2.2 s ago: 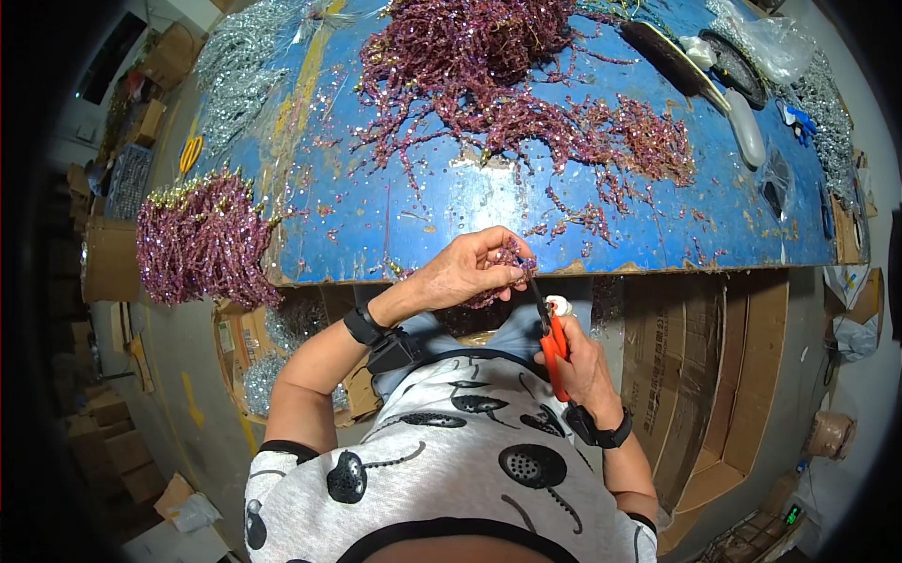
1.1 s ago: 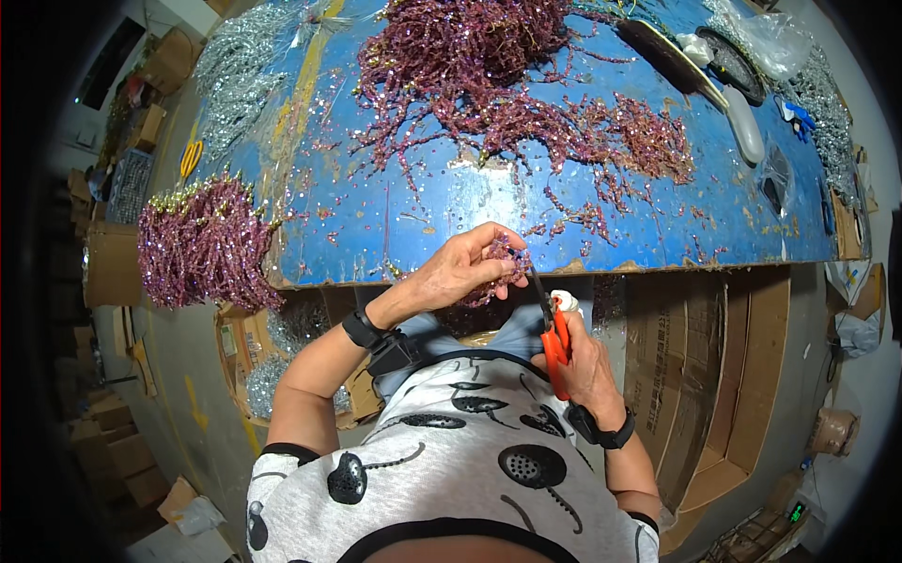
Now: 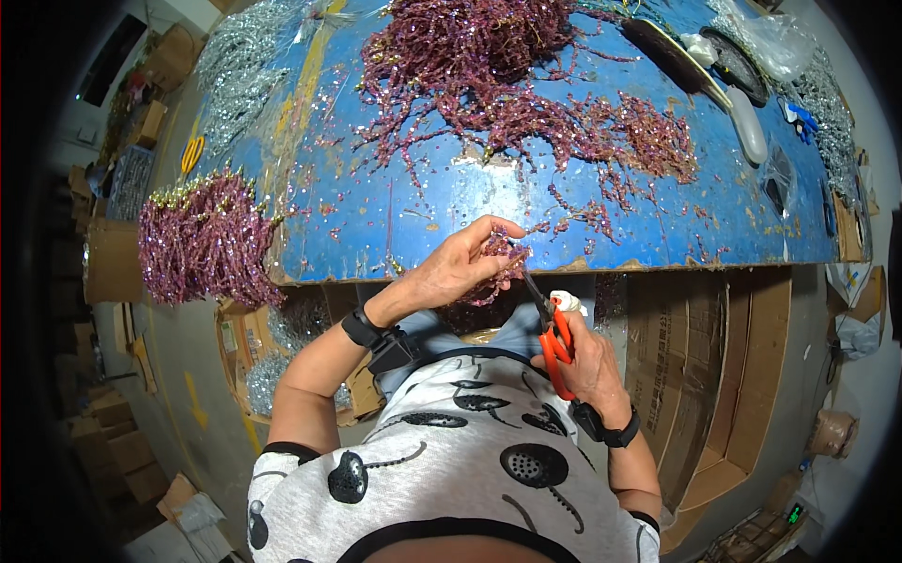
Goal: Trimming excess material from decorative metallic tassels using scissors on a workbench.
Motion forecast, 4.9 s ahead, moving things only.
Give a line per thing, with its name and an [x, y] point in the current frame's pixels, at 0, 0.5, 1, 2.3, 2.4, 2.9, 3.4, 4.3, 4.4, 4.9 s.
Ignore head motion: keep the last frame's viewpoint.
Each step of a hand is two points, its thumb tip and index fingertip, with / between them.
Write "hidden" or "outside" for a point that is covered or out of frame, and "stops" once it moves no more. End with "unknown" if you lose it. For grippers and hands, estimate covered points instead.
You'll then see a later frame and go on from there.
orange-handled scissors: [552, 332] [560, 341] [552, 333] [532, 321] [530, 322] [530, 323] [529, 319] [568, 311] [569, 311] [614, 297]
pink metallic tassel: [498, 267] [488, 255] [488, 242] [483, 252] [483, 253] [485, 253] [484, 254] [476, 268] [477, 268] [456, 234]
left hand: [510, 258]/[522, 235] [505, 253]/[510, 217] [494, 269]/[484, 247] [481, 250]/[475, 248] [482, 252]/[476, 250] [484, 256]/[478, 251] [485, 257]/[479, 253] [458, 307]/[456, 254] [454, 305]/[457, 258] [429, 274]/[433, 215]
right hand: [529, 360]/[559, 323] [543, 361]/[562, 325] [534, 359]/[555, 318] [514, 356]/[539, 302] [514, 355]/[537, 302] [514, 351]/[536, 301] [517, 338]/[535, 305] [550, 335]/[563, 306] [554, 332]/[563, 305] [607, 319]/[627, 279]

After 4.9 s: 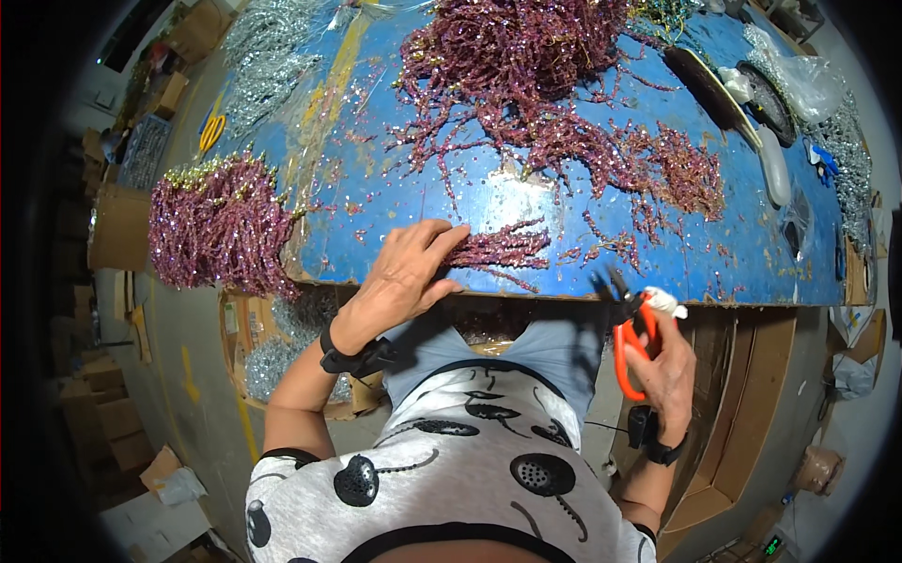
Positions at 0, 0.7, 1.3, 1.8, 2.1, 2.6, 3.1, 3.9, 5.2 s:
orange-handled scissors: [633, 327] [672, 263] stops
pink metallic tassel: [486, 249] [460, 254] [478, 255] [495, 256] [484, 257] [488, 258] [489, 259] [465, 256] hidden
left hand: [454, 286]/[465, 228] [398, 256]/[412, 237] [415, 254]/[419, 238] [412, 259]/[417, 248] [401, 258]/[405, 247] [407, 260]/[411, 250] [397, 259]/[401, 250] [374, 264]/[373, 247] [428, 225]/[436, 201]
right hand: [622, 347]/[646, 310] [509, 277]/[523, 222] [547, 264]/[533, 239] [590, 272]/[583, 253] [547, 276]/[554, 240] [569, 274]/[562, 247] [603, 277]/[609, 264] [581, 262]/[585, 249] [588, 267]/[601, 240]

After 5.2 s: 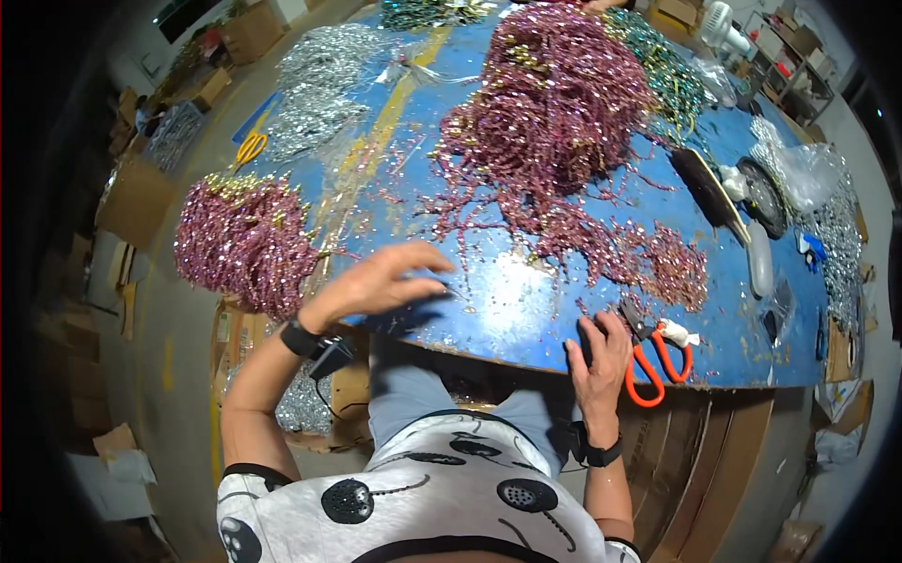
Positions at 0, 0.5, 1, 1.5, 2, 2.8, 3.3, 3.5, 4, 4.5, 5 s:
pink metallic tassel: [578, 236] [569, 240] [474, 189] [437, 226] [362, 255] [444, 302] [449, 403] [460, 358] [438, 371] [476, 353] [490, 327]
left hand: [439, 290]/[448, 270] [506, 238]/[522, 229] [429, 167]/[438, 143] [378, 195]/[352, 147] [316, 254]/[305, 243] [386, 285]/[372, 266] [394, 425]/[395, 414] [400, 370]/[403, 365] [425, 373]/[426, 361] [391, 329]/[391, 323] [415, 318]/[419, 311]
right hand: [573, 345]/[587, 322] [571, 374]/[579, 357] [569, 364]/[576, 348] [528, 342]/[534, 320] [547, 313]/[574, 277] [521, 363]/[521, 355] [453, 321]/[452, 299] [556, 315]/[566, 300] [480, 379]/[515, 290] [528, 390]/[522, 358] [556, 351]/[555, 320]

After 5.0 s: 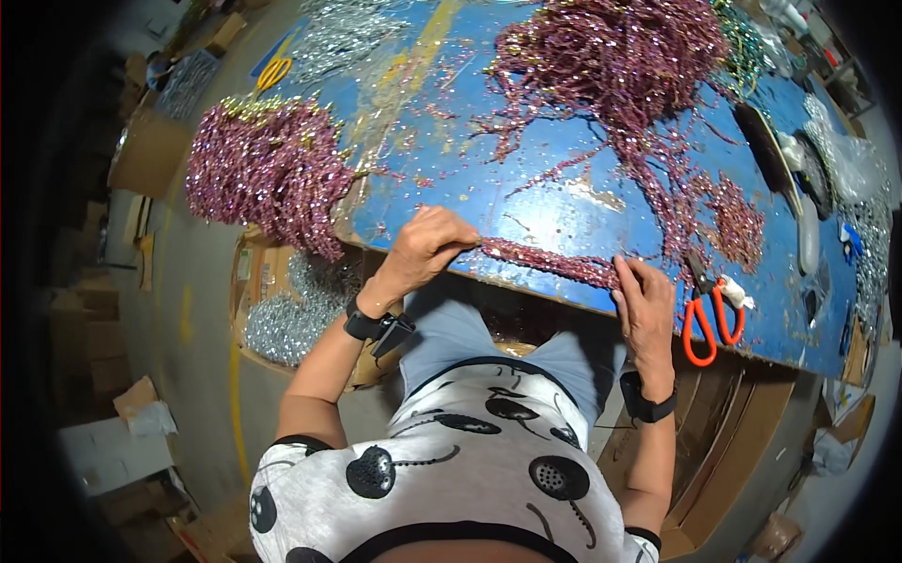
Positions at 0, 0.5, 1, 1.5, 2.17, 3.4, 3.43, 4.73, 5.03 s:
orange-handled scissors: [708, 305] [708, 305] [704, 302] [707, 305] [699, 302] [601, 366] [601, 366] [599, 362] [617, 356]
pink metallic tassel: [550, 262] [548, 264] [548, 263] [558, 264] [555, 261] [606, 297] [606, 298] [600, 315] [602, 286]
left hand: [465, 247]/[471, 239] [459, 250]/[463, 244] [449, 247]/[458, 242] [461, 247]/[468, 241] [603, 286]/[612, 263] [608, 305]/[597, 304] [609, 305]/[596, 305] [604, 321]/[590, 326] [607, 296]/[597, 303]
right hand: [615, 294]/[619, 261] [621, 297]/[629, 269] [711, 326]/[726, 314] [707, 332]/[728, 310] [696, 323]/[720, 304] [566, 397]/[611, 335] [568, 392]/[608, 337] [576, 372]/[592, 357] [592, 375]/[602, 353]

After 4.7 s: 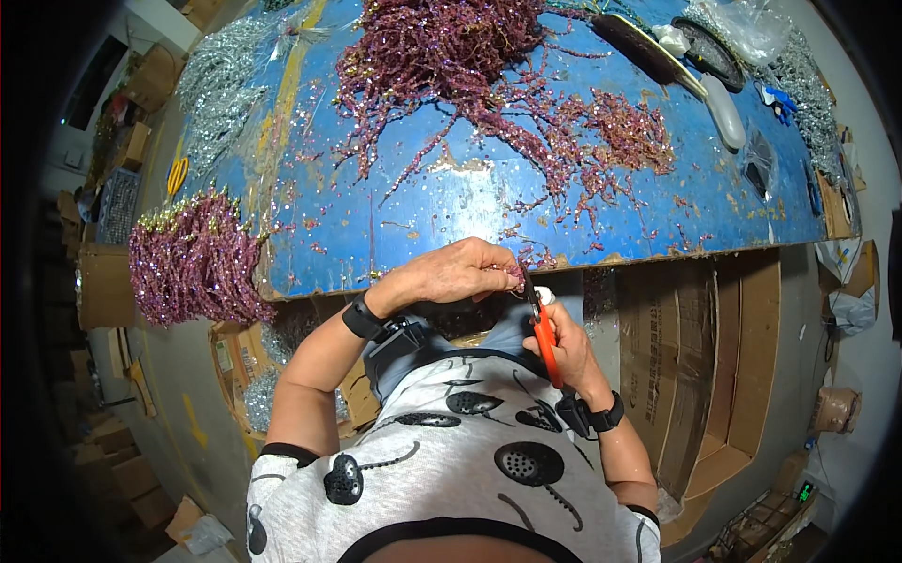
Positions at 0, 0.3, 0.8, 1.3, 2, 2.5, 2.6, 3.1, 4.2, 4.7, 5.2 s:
orange-handled scissors: [541, 324] [558, 311] [536, 320] [534, 319] [530, 314] [606, 234] [608, 224] stops
pink metallic tassel: [513, 279] [501, 250] [477, 244] [476, 252] [474, 263] [490, 251] [482, 263] hidden hidden hidden hidden
left hand: [517, 283]/[510, 293] [508, 258]/[507, 269] [485, 239]/[499, 227] [485, 242]/[503, 232] [492, 249]/[508, 241] [492, 257]/[494, 203] [464, 258]/[460, 205] [399, 310]/[398, 290] [485, 318]/[491, 310] [502, 317]/[506, 311] [476, 286]/[474, 289]
right hand: [522, 341]/[535, 321] [541, 338]/[544, 313] [514, 355]/[535, 302] [515, 352]/[530, 302] [511, 337]/[528, 306] [599, 258]/[622, 228] [605, 243]/[627, 210] [493, 277]/[473, 243] [516, 269]/[530, 228] [603, 383]/[613, 374] [606, 376]/[620, 362]

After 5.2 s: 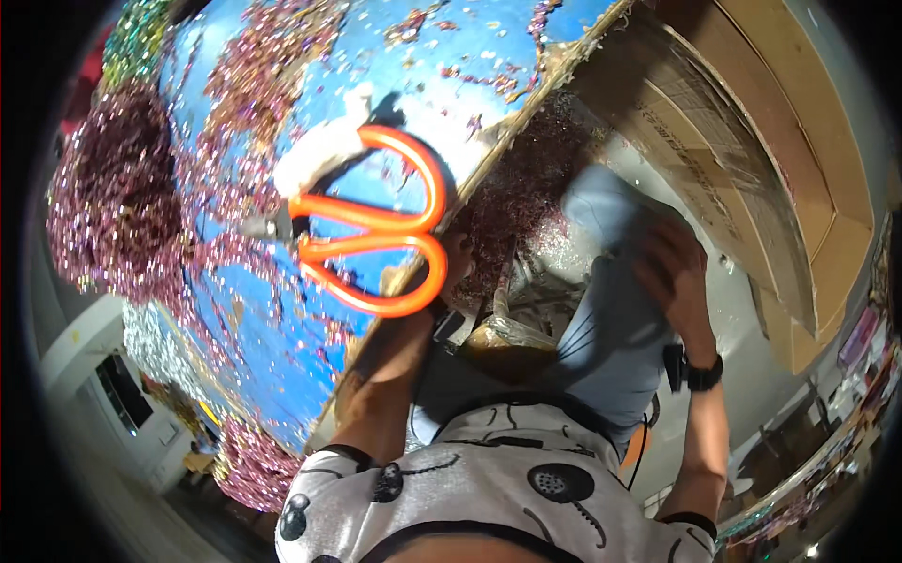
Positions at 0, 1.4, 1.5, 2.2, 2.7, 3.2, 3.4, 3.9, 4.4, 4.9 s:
pink metallic tassel: hidden hidden hidden hidden hidden hidden [557, 243] [564, 294] [440, 371] [357, 443]
left hand: [464, 249]/[469, 249] [502, 237]/[494, 232] [502, 239]/[493, 234] [502, 250]/[500, 238] [505, 238]/[506, 234] [509, 215]/[511, 229] [536, 276]/[540, 276] [495, 375]/[501, 349] [377, 441]/[357, 437] [328, 476]/[315, 462]
right hand: [645, 277]/[651, 249] [651, 431]/[650, 424] [653, 429]/[652, 421] [657, 407]/[654, 399] [653, 426]/[647, 421] [695, 368]/[693, 359] [667, 320]/[665, 299] [540, 320]/[544, 277] [518, 354]/[499, 334] [399, 449]/[359, 398]

